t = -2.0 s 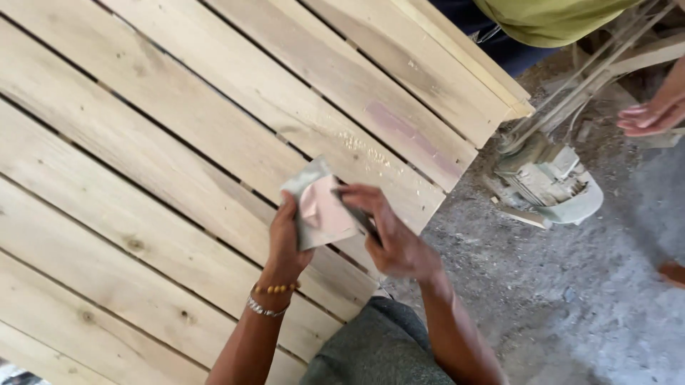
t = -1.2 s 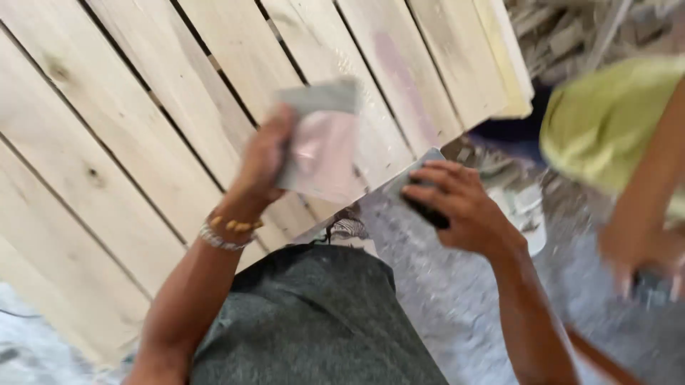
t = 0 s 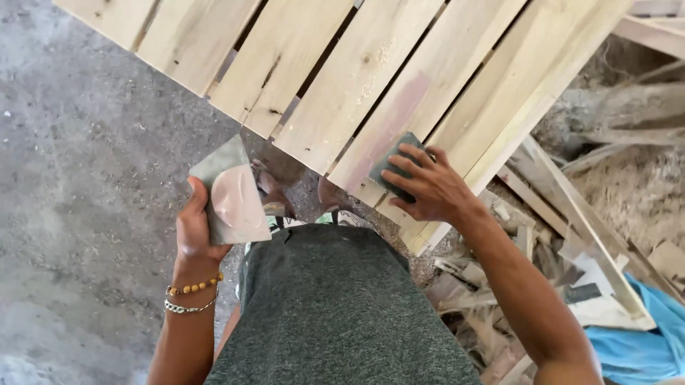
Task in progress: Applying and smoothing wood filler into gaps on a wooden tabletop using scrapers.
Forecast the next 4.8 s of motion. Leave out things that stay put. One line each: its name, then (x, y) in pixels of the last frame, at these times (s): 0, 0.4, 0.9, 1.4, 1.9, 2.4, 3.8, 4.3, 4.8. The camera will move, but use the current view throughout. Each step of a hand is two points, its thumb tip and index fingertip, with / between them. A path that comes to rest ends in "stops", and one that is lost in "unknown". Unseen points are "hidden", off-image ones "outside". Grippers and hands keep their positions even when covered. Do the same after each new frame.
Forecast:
wide metal scraper with pink filler: (230, 194) (235, 217) (242, 230) (287, 212) (306, 207) (219, 193) (317, 118) (357, 97) (293, 105)
small scraper with black grip: (398, 166) (395, 161) (395, 185) (374, 206) (362, 198) (332, 144) (345, 137) (382, 107) outside
left hand: (191, 176)/(232, 165) (194, 207)/(233, 189) (201, 222)/(237, 200) (249, 208)/(276, 191) (267, 191)/(297, 181) (169, 192)/(198, 174) (282, 113)/(317, 102) (336, 68)/(360, 80) (247, 96)/(274, 101)
right hand: (389, 201)/(384, 173) (395, 194)/(384, 167) (392, 213)/(382, 188) (385, 237)/(366, 215) (375, 218)/(344, 204) (343, 173)/(318, 155) (364, 162)/(325, 139) (415, 138)/(369, 130) (458, 11)/outside

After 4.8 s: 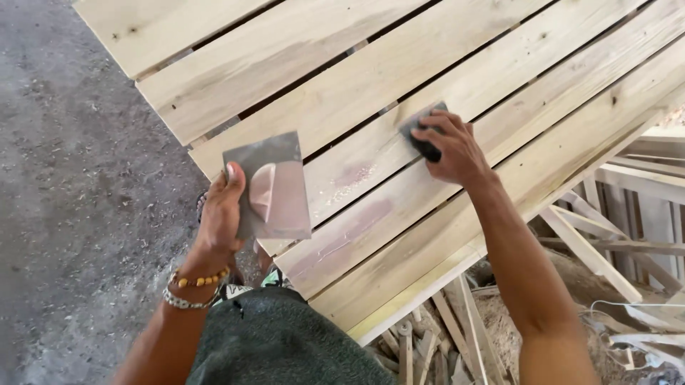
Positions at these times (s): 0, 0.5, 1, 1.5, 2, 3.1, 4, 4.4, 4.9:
wide metal scraper with pink filler: (270, 187) (265, 203) (253, 207) (279, 206) (227, 229) (135, 226) (173, 212) (191, 200) (222, 177)
small scraper with black grip: (425, 130) (398, 162) (430, 112) (306, 234) (255, 236) (281, 193) (278, 160) (283, 175) (260, 192)
left hand: (230, 167)/(253, 175) (231, 177)/(253, 180) (216, 191)/(242, 193) (246, 195)/(276, 191) (196, 206)/(224, 207) (78, 214)/(122, 199) (120, 205)/(165, 195) (140, 183)/(179, 177) (186, 135)/(227, 149)
right hand: (430, 163)/(416, 139) (403, 187)/(389, 166) (437, 125)/(433, 111) (325, 248)/(293, 221) (279, 259)/(230, 249) (296, 220)/(266, 195) (292, 196)/(265, 168) (303, 204)/(273, 173) (265, 212)/(234, 189)

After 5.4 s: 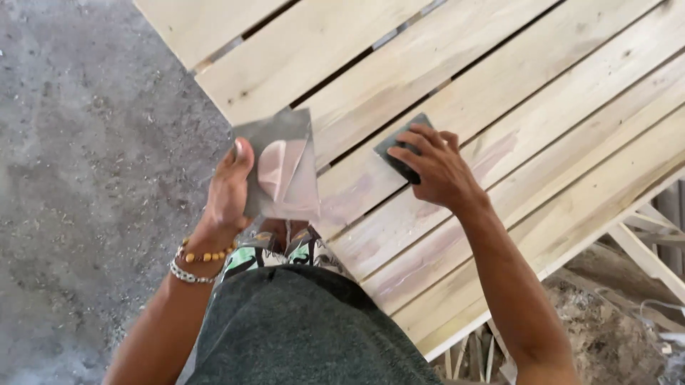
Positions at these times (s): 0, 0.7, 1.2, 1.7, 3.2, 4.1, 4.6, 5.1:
wide metal scraper with pink filler: (278, 167) (306, 175) (187, 126) (165, 147) (237, 100) (298, 10) (294, 16) (276, 44)
small scraper with black grip: (405, 147) (370, 179) (318, 183) (309, 158) (259, 116) (443, 75) (452, 52) (501, 33)
left hand: (244, 138)/(267, 137) (269, 144)/(305, 154) (132, 101)/(183, 109) (105, 122)/(152, 121) (197, 66)/(242, 80) outside outside outside/(278, 21)
right hand: (416, 173)/(390, 152) (377, 204)/(351, 179) (332, 217)/(296, 201) (308, 171)/(294, 162) (255, 156)/(224, 116) (457, 115)/(436, 83) (451, 72)/(435, 47) (514, 48)/(499, 26)

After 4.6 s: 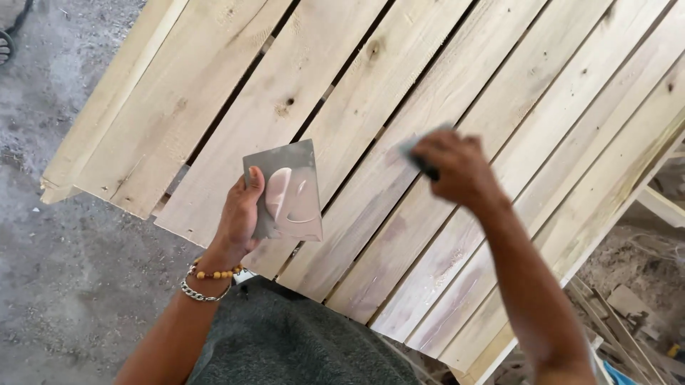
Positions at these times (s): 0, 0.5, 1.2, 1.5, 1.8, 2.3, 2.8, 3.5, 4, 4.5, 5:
wide metal scraper with pink filler: (285, 192) (277, 208) (346, 151) (328, 123) (287, 119) (303, 135) (316, 148) (335, 215) (374, 232) (198, 191) (147, 236)
small scraper with black grip: (422, 152) (459, 108) (387, 152) (416, 145) (501, 49) (537, 14) (423, 110) (354, 255) (392, 264) (373, 172) (302, 110)
left hand: (253, 167)/(279, 166) (245, 184)/(270, 182) (330, 114)/(350, 141) (286, 82)/(322, 90) (247, 83)/(277, 88) (271, 102)/(295, 109) (286, 116)/(312, 124) (312, 191)/(340, 199) (375, 206)/(372, 221) (146, 175)/(186, 157) (81, 237)/(133, 217)
right hand: (426, 166)/(406, 155) (475, 117)/(456, 105) (410, 177)/(379, 158) (431, 180)/(398, 159) (518, 80)/(488, 54) (545, 36)/(530, 5) (436, 130)/(421, 108) (345, 267)/(342, 254) (389, 285)/(379, 263) (380, 198)/(359, 173) (323, 138)/(291, 118)

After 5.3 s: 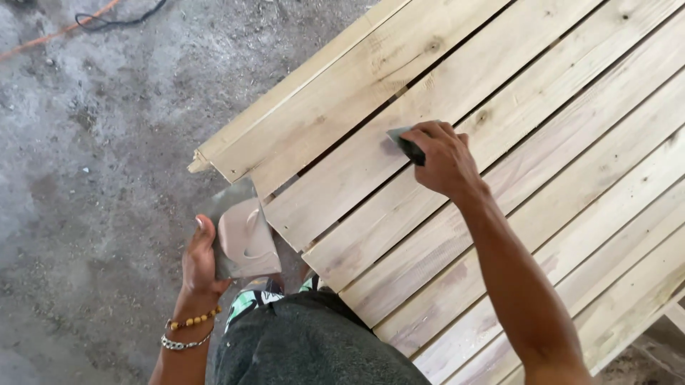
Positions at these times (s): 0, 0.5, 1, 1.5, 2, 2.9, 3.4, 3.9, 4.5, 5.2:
wide metal scraper with pink filler: (241, 232) (225, 221) (201, 234) (223, 251) (137, 204) (133, 212) (153, 199) (239, 179) (292, 154) outside
small scraper with black grip: (407, 143) (379, 172) (313, 237) (272, 262) (268, 205) (289, 163) (259, 170) (274, 196) (348, 160) (192, 34)
left hand: (198, 215)/(234, 206) (175, 217)/(215, 208) (151, 235)/(189, 216) (180, 233)/(221, 227) (94, 197)/(141, 201) (61, 212)/(122, 186) (92, 201)/(149, 183) (188, 153)/(235, 147) (274, 120)/(285, 150) outside
right hand: (422, 167)/(405, 142) (396, 197)/(371, 171) (324, 264)/(302, 240) (291, 277)/(259, 264) (277, 227)/(249, 217) (305, 191)/(272, 169) (275, 201)/(241, 174) (277, 221)/(249, 195) (347, 191)/(329, 149) (175, 72)/(165, 11)

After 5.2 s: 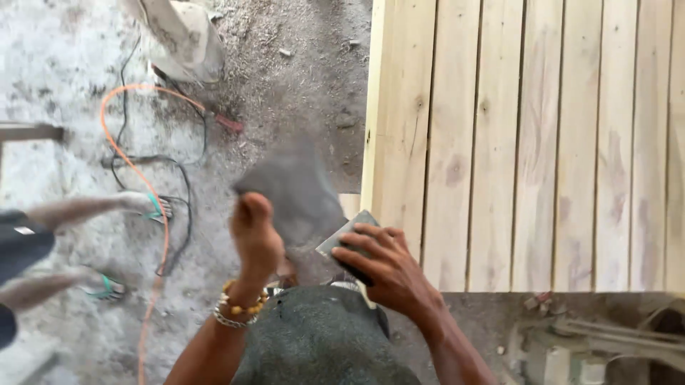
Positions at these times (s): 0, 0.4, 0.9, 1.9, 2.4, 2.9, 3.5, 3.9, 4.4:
wide metal scraper with pink filler: (292, 196) (353, 183) (415, 53) outside outside outside outside outside outside
small scraper with black grip: (350, 246) (399, 204) (509, 102) (573, 83) (564, 87) (553, 57) (528, 27) (474, 21) (474, 81)
left hand: (263, 194)/(272, 193) (335, 142)/(358, 155) (432, 9)/(426, 48) outside outside outside outside outside outside
right hand: (355, 270)/(338, 250) (382, 228)/(390, 200) (500, 117)/(523, 87) (550, 85)/(582, 76) (552, 94)/(573, 87) (546, 67)/(557, 61) (520, 30)/(533, 25) (459, 21)/(484, 20) (455, 80)/(480, 75)

